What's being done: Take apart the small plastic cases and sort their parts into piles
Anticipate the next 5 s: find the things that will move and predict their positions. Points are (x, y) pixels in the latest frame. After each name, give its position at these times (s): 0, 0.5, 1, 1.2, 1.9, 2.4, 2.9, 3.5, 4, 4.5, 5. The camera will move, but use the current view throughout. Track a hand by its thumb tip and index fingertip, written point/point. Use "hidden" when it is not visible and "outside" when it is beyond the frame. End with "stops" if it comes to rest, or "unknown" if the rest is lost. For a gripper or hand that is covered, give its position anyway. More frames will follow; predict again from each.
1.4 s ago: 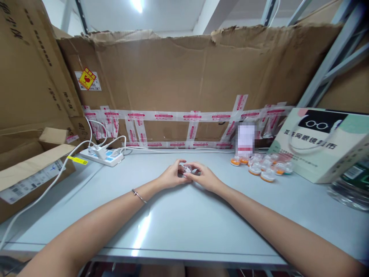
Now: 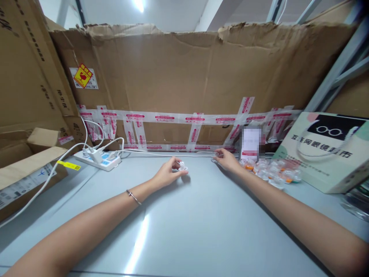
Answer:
orange case base: hidden hidden hidden hidden hidden hidden (199, 184) (192, 189) (196, 194) stops
white round cup insert: (183, 169) (189, 169) (197, 165) (200, 163) (197, 165) (198, 175) (201, 180) (194, 184) (196, 190) stops
white lens basket lid: (182, 164) (188, 162) (197, 157) (199, 155) (196, 157) (201, 165) (215, 158) (213, 157) (202, 166) (199, 167) (197, 167)
white lens basket stem: (182, 165) (188, 164) (197, 160) (199, 159) (196, 160) (200, 168) (213, 160) (213, 158) (201, 167) (197, 168) (197, 169)
left hand: (188, 172)/(183, 164) (194, 172)/(188, 160) (203, 169)/(195, 157) (204, 166)/(202, 159) (201, 168)/(203, 165) (205, 177)/(208, 171) (206, 189)/(207, 180) (197, 190)/(198, 185) (198, 186)/(196, 172) (198, 169)/(200, 168) (200, 173)/(201, 170)
right hand: (214, 157)/(214, 153) (198, 165)/(195, 161) (204, 165)/(198, 161) (208, 162)/(199, 158) (203, 170)/(203, 164) (201, 168)/(198, 167) (219, 158)/(215, 157) (213, 156)/(214, 155) (202, 167)/(202, 162) (202, 169)/(201, 167) (202, 170)/(199, 167)

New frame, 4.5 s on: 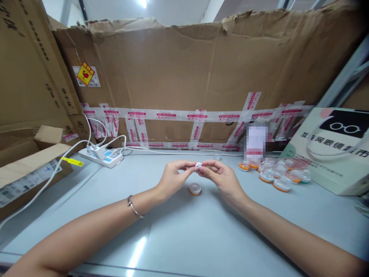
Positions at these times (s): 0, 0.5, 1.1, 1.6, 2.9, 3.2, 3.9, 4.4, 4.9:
white lens basket lid: (198, 165) (197, 165) (198, 165) (198, 171) (199, 172) (198, 174) (203, 167) (198, 168) (198, 168)
white lens basket lid: hidden hidden hidden hidden (196, 172) (196, 174) (191, 171) (196, 183) (193, 172)
white lens basket stem: (197, 166) (196, 167) (197, 167) (197, 171) (197, 172) (196, 174) (191, 172) (197, 184) (194, 173)
left hand: (198, 168)/(200, 166) (199, 171)/(201, 168) (198, 171)/(201, 165) (196, 173)/(198, 172) (196, 176)/(198, 172) (195, 176)/(197, 173) (194, 176)/(193, 173) (201, 188)/(201, 185) (191, 173)/(194, 172)
right hand: (201, 167)/(201, 165) (202, 168)/(199, 165) (200, 169)/(197, 164) (198, 169)/(195, 170) (197, 170)/(197, 171) (197, 170)/(196, 171) (204, 166)/(203, 167) (206, 167)/(203, 167) (196, 174)/(192, 170)

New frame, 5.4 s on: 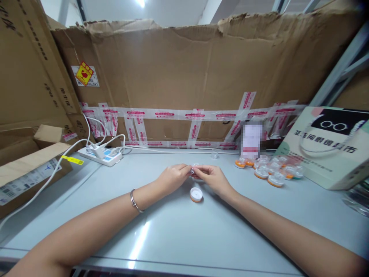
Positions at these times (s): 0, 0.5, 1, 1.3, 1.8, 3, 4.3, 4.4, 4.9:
white round cup insert: (197, 194) (197, 194) (197, 194) (197, 194) (197, 194) (197, 194) (198, 174) (196, 173) (177, 165)
white lens basket lid: (192, 171) (193, 170) (193, 170) (194, 170) (185, 163) (197, 169) stops
white lens basket stem: (193, 172) (194, 170) (194, 171) (195, 172) (202, 166) (219, 166) hidden hidden hidden
left hand: (189, 174)/(191, 173) (188, 173)/(191, 171) (189, 174)/(191, 173) (191, 174)/(194, 172) (186, 166)/(186, 162) (187, 170)/(192, 170) (192, 180)/(197, 172) (191, 177)/(196, 178) (175, 168)/(175, 169)
right hand: (192, 169)/(189, 170) (194, 168)/(189, 168) (194, 169)/(191, 169) (193, 168)/(192, 171) (203, 163)/(202, 165) (218, 163)/(218, 163) (197, 183)/(194, 174) (195, 182)/(191, 170) (199, 172)/(198, 168)

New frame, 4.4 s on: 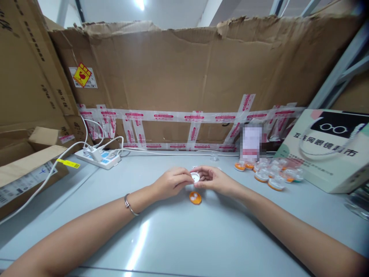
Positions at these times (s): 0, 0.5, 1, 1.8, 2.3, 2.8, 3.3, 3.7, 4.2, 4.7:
orange case base: (195, 198) (195, 198) (197, 198) (192, 198) (191, 197) (190, 197) (191, 199) (191, 199) (189, 197) (186, 195)
white round cup insert: (195, 177) (175, 168) stops
tiny white gear: hidden hidden hidden hidden (133, 171) (137, 173) (142, 176) stops
left hand: (190, 182)/(195, 183) (174, 171)/(174, 172) (193, 195)/(195, 194) (187, 197)/(184, 199) (141, 170)/(143, 172) (165, 181)/(167, 182) (190, 197)/(192, 196) (186, 196)/(186, 199) (186, 190)/(187, 191) (135, 173)/(136, 174)
right hand: (194, 187)/(191, 174) (198, 176)/(198, 171) (200, 206)/(194, 195) (192, 204)/(192, 197) (192, 205)/(192, 197) (191, 204)/(189, 195) (189, 205)/(193, 195) (188, 204)/(191, 195) (188, 204)/(192, 196) (187, 203)/(188, 195)

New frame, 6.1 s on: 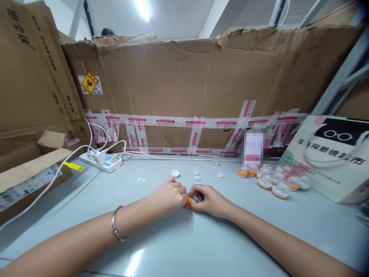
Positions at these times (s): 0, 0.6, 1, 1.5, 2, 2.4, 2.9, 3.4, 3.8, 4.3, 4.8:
orange case base: (189, 200) (190, 200) (188, 200) (185, 201) (185, 201) (185, 200) (185, 201) (175, 184) (156, 171) stops
left hand: (185, 197)/(180, 201) (184, 197)/(180, 203) (184, 196)/(180, 201) (155, 175)/(154, 178) (126, 177)/(125, 180) (128, 177)/(124, 180) (188, 213)/(184, 197) (174, 187)/(174, 181) (157, 173)/(156, 169) (144, 189)/(148, 179) (136, 209)/(146, 191)
right hand: (187, 207)/(191, 202) (192, 206)/(192, 201) (189, 206)/(192, 202) (188, 208)/(189, 201) (187, 207)/(188, 200) (187, 208)/(188, 200) (186, 212)/(188, 199) (191, 217)/(188, 191) (190, 216)/(188, 192) (189, 213)/(188, 192) (188, 210)/(187, 194)

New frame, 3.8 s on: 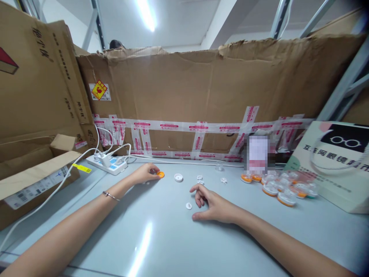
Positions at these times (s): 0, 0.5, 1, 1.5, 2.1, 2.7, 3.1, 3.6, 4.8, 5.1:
small white disc: (189, 205) (189, 205) (189, 205) (189, 205) (189, 205) (189, 205) (189, 205) (192, 207) (147, 178) (139, 173)
left hand: (161, 176)/(160, 172) (148, 192)/(152, 182) (142, 211)/(150, 194) (125, 188)/(133, 181) (122, 190)/(129, 185) (131, 179)/(132, 181) (134, 180)/(134, 181) (186, 208)/(188, 211) (171, 185)/(173, 186) (138, 172)/(138, 172)
right hand: (194, 220)/(192, 196) (193, 217)/(191, 196) (192, 214)/(190, 198) (191, 212)/(191, 199) (190, 210)/(191, 200) (191, 210)/(191, 199) (193, 215)/(191, 200) (194, 217)/(192, 201) (202, 228)/(198, 210) (202, 227)/(197, 209)

